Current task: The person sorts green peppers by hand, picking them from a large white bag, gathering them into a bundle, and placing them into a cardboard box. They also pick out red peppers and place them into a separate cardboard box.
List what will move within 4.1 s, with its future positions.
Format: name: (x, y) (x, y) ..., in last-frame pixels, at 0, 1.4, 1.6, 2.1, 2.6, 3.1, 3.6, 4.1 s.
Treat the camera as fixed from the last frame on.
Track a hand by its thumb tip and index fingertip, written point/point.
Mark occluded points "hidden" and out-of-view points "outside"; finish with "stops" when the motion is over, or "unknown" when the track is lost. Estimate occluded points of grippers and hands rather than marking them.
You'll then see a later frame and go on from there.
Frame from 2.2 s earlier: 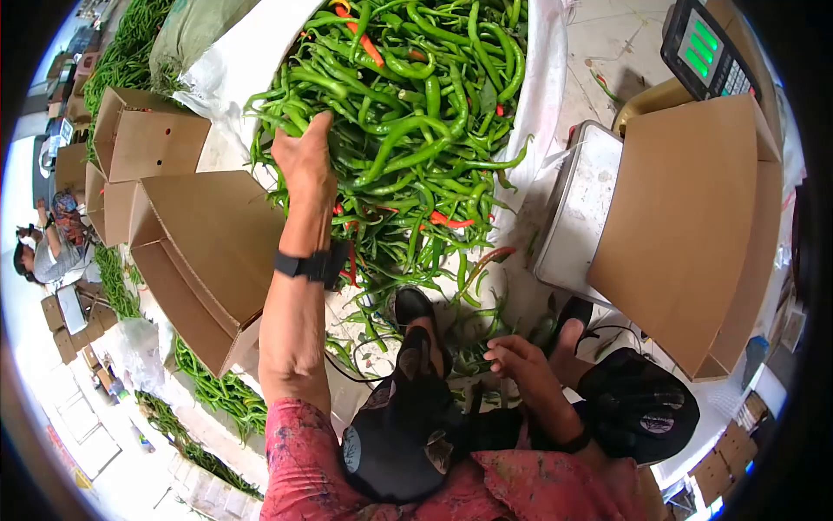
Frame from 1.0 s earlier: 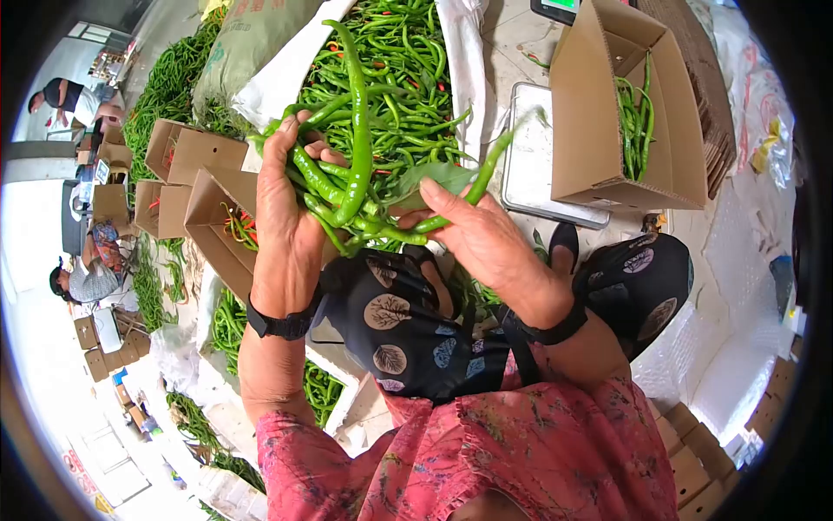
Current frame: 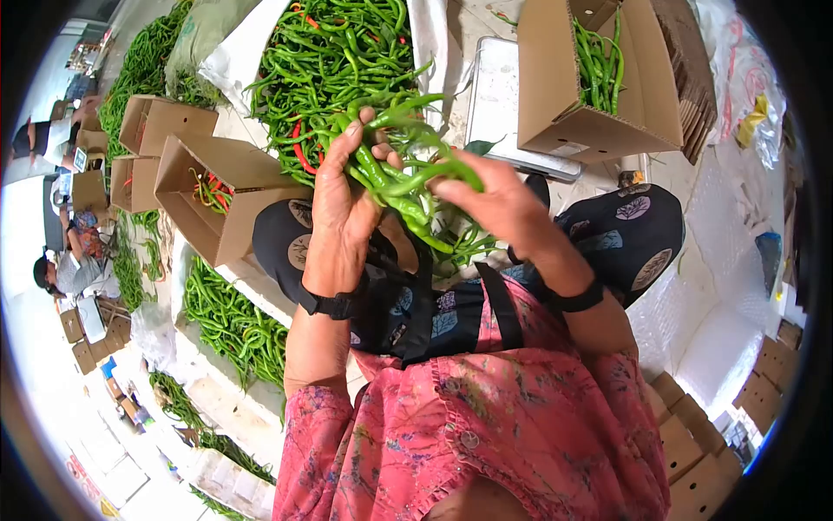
bunch of green peppers: (391, 176) (415, 185) (400, 184) (414, 185) (397, 198) (390, 202) (396, 202) (401, 206)
long green pepper: (456, 169) (579, 178) (664, 124) hidden hidden hidden hidden hidden
slender green pepper: hidden hidden hidden hidden (407, 210) (439, 225) (493, 205) hidden
left hand: (353, 126)/(367, 114) (385, 156)/(410, 134) (368, 159)/(397, 133) (402, 156)/(406, 135) (363, 172)/(379, 140) (379, 189)/(394, 137) (381, 182)/(388, 146) (396, 196)/(407, 152)
right hand: (442, 187)/(433, 176) (588, 113)/(570, 118) (690, 51)/(672, 41) (434, 193)/(448, 174) (479, 210)/(478, 196) (452, 236)/(439, 239) (528, 235)/(528, 222) (436, 215)/(439, 204)

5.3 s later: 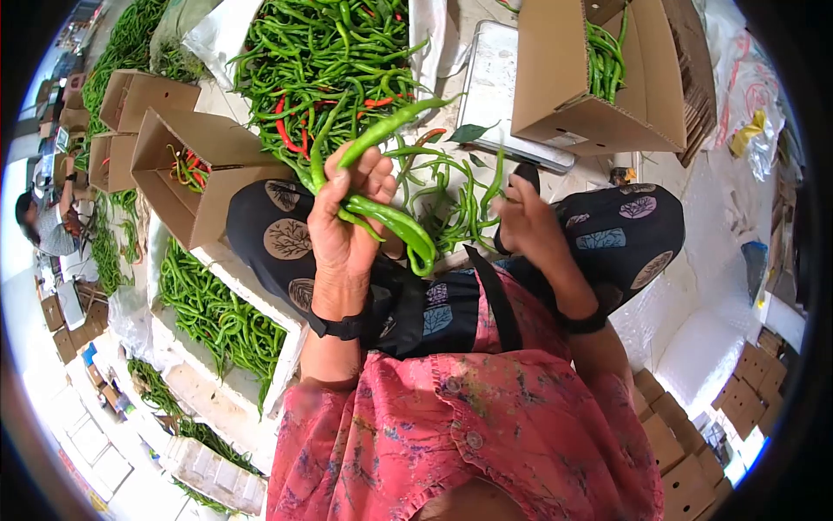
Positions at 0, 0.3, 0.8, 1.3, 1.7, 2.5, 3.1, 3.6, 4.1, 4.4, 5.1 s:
bunch of green peppers: (368, 202) (407, 207) (435, 186) (388, 204) (446, 192) (595, 95) hidden hidden hidden hidden hidden
handful of mostly green peppers: hidden hidden hidden hidden hidden hidden hidden (279, 106) (299, 103) (274, 95) (276, 77)
left hand: (338, 177)/(352, 145) (410, 194)/(428, 151) (455, 212)/(432, 159) (376, 159)/(390, 142) (396, 145)/(403, 123) (357, 174)/(370, 144) (294, 168)/(296, 163) (286, 108)/(277, 119) (300, 93)/(293, 89) (272, 94)/(265, 81) (286, 80)/(282, 62)
right hand: (499, 199)/(501, 186) (488, 129)/(440, 138) (437, 165)/(429, 174) (502, 128)/(482, 142) (444, 179)/(423, 180) (614, 89)/(575, 55) (502, 168)/(486, 166) (435, 163)/(426, 167) (428, 161)/(422, 166) (424, 157)/(418, 161) (332, 56)/(332, 58)

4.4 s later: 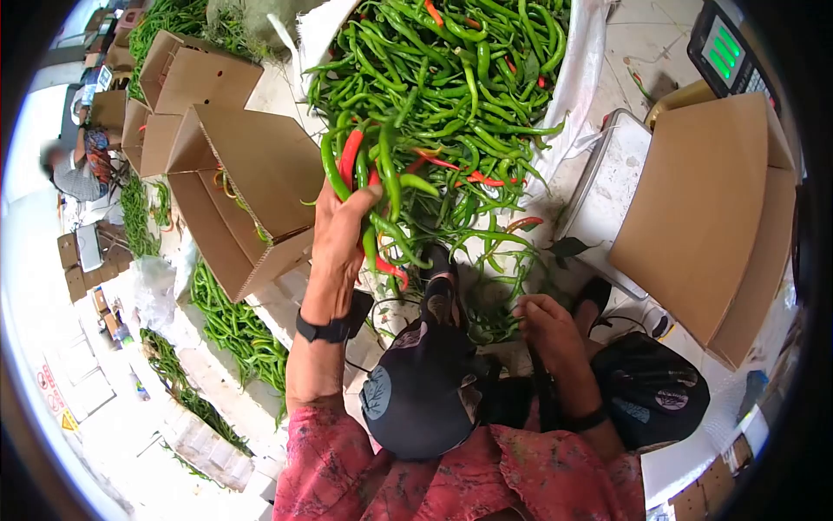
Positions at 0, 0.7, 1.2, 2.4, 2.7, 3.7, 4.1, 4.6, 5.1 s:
handful of mostly green peppers: (375, 182) (390, 185) (440, 166) (477, 204) (493, 206) (499, 207) (494, 206) (507, 214) (506, 215)
bunch of red and orange peppers: hidden hidden hidden (416, 129) (383, 159) (366, 161) (457, 173) (337, 203) (234, 203)
left hand: (374, 186)/(362, 148) (410, 208)/(399, 150) (448, 205)/(438, 156) (430, 149)/(423, 149) (409, 161)/(409, 157) (384, 158)/(410, 148) (487, 214)/(478, 173) (307, 211)/(325, 165) (211, 238)/(201, 224)
right hand: (531, 305)/(522, 301) (486, 189)/(479, 179) (438, 173)/(434, 163) (491, 176)/(479, 167) (505, 177)/(484, 166) (530, 170)/(498, 160) (512, 161)/(486, 156) (522, 173)/(509, 169) (523, 173)/(508, 172)

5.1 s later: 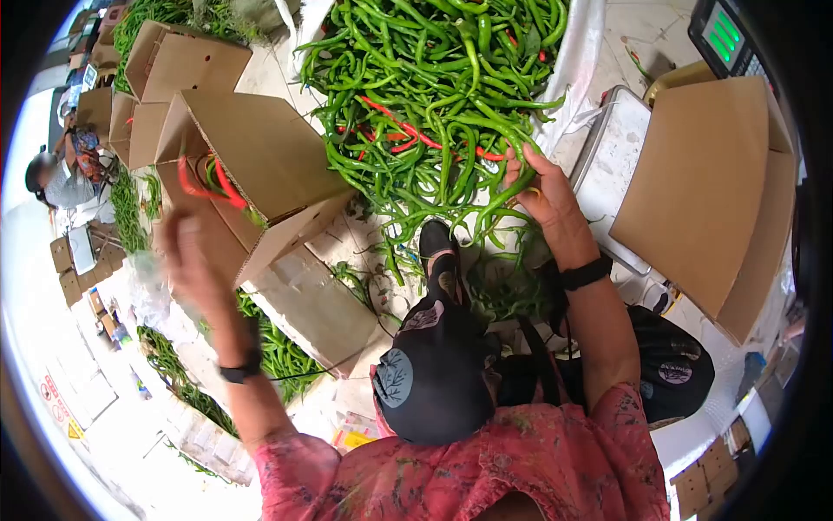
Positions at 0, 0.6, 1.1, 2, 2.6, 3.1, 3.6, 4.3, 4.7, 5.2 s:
long red pepper: (401, 124) (391, 122) (197, 209) (219, 172) (219, 172) (219, 172) hidden hidden hidden hidden
small bunch of red peppers: (391, 141) (391, 141) (391, 141) (401, 137) (300, 148) (166, 209) (231, 202) stops
large bunch of green peppers: hidden hidden hidden hidden hidden hidden (355, 162) (377, 148) (352, 140) (350, 105)
left hand: (203, 222)/(192, 208) (413, 139)/(415, 148) (224, 258)/(212, 239) (394, 148)/(396, 140) (288, 156)/(309, 134) (147, 209)/(161, 194) (369, 164)/(355, 178) (379, 153)/(365, 154) (342, 136)/(330, 107) (365, 42)/(395, 46)
right hand: (526, 145)/(511, 145) (529, 148)/(512, 147) (530, 152)/(514, 149) (522, 155)/(509, 151) (511, 164)/(501, 158) (509, 175)/(503, 172) (511, 174)/(505, 175) (520, 175)/(515, 174) (511, 185)/(514, 174) (549, 223)/(532, 204)

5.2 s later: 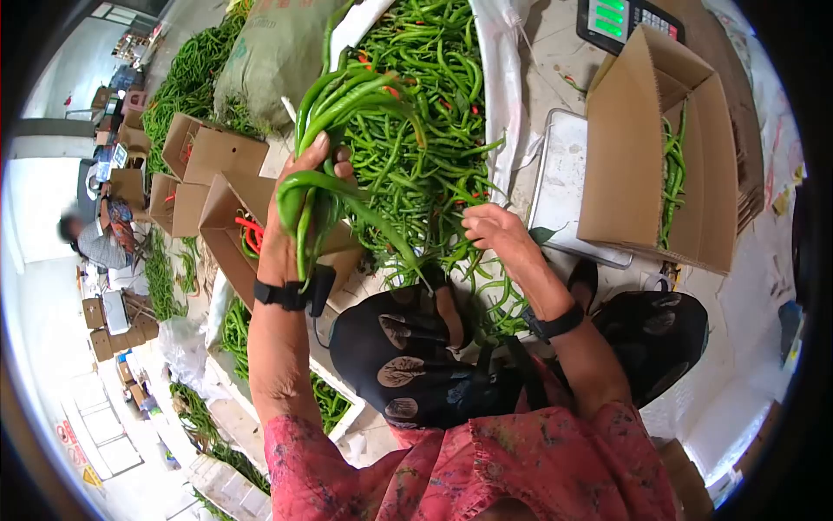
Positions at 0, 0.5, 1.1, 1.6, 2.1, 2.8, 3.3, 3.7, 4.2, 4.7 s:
large bunch of green peppers: (323, 163) (353, 239) (447, 319) (399, 300) (402, 289) (422, 305) (444, 310) (434, 296) (466, 301) (543, 317)
yellow-tipped green pepper: (384, 102) (477, 133) (541, 240) (484, 74) (203, 227) hidden hidden hidden hidden hidden
pair of long green peppers: (364, 212) (411, 358) (482, 398) (453, 372) (455, 348) (472, 342) (486, 292) (561, 278) (740, 215) (639, 290)
curved green pepper: hidden (287, 319) (397, 373) (361, 352) (387, 344) (387, 331) (418, 322) (422, 328) (447, 352) (520, 382)
left hand: (321, 134)/(338, 133) (327, 212)/(405, 191) (438, 324)/(471, 324) (406, 299)/(422, 263) (426, 290)/(442, 297) (426, 284)/(437, 249) (447, 286)/(461, 286) (439, 287)/(437, 259) (474, 307)/(468, 261) (585, 320)/(575, 260)
right hand: (474, 219)/(467, 214) (489, 190)/(461, 138) (505, 249)/(504, 237) (473, 70)/(472, 59) (183, 152)/(205, 159) (469, 350)/(476, 327) (502, 309)/(476, 305) (561, 285)/(542, 272) (743, 217)/(730, 185) (634, 313)/(628, 303)

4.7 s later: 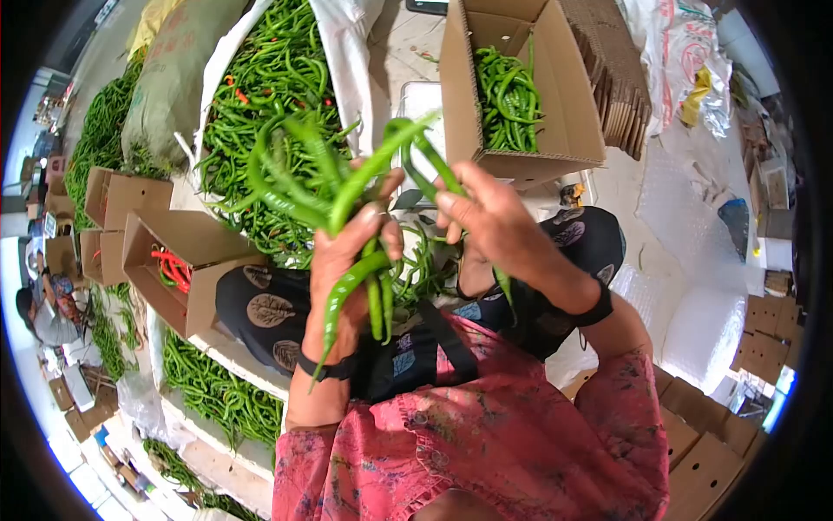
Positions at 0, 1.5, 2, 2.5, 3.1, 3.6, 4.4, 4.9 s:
large bunch of green peppers: (341, 221) (293, 253) (340, 234) (320, 241) (289, 247) (317, 236) (285, 231) (271, 238)
pair of long green peppers: (442, 176) (460, 223) hidden hidden hidden hidden hidden hidden
hooked green pepper: hidden (338, 279) (388, 272) hidden hidden hidden hidden hidden
curved green pepper: (341, 289) (284, 314) (323, 312) (308, 301) (416, 223) (412, 230) (378, 244) (352, 299)
left hand: (374, 209)/(364, 168) (284, 255)/(303, 194) (353, 248)/(364, 203) (327, 228)/(338, 195) (283, 231)/(292, 224) (348, 240)/(340, 216) (330, 245)/(323, 222) (301, 238)/(291, 220)
right hand: (443, 197)/(443, 195) (457, 217)/(450, 215) (401, 297)/(399, 280) (498, 160)/(496, 130) (405, 207)/(406, 204) (407, 204)/(388, 209) (348, 277)/(358, 257) (338, 318)/(339, 294)

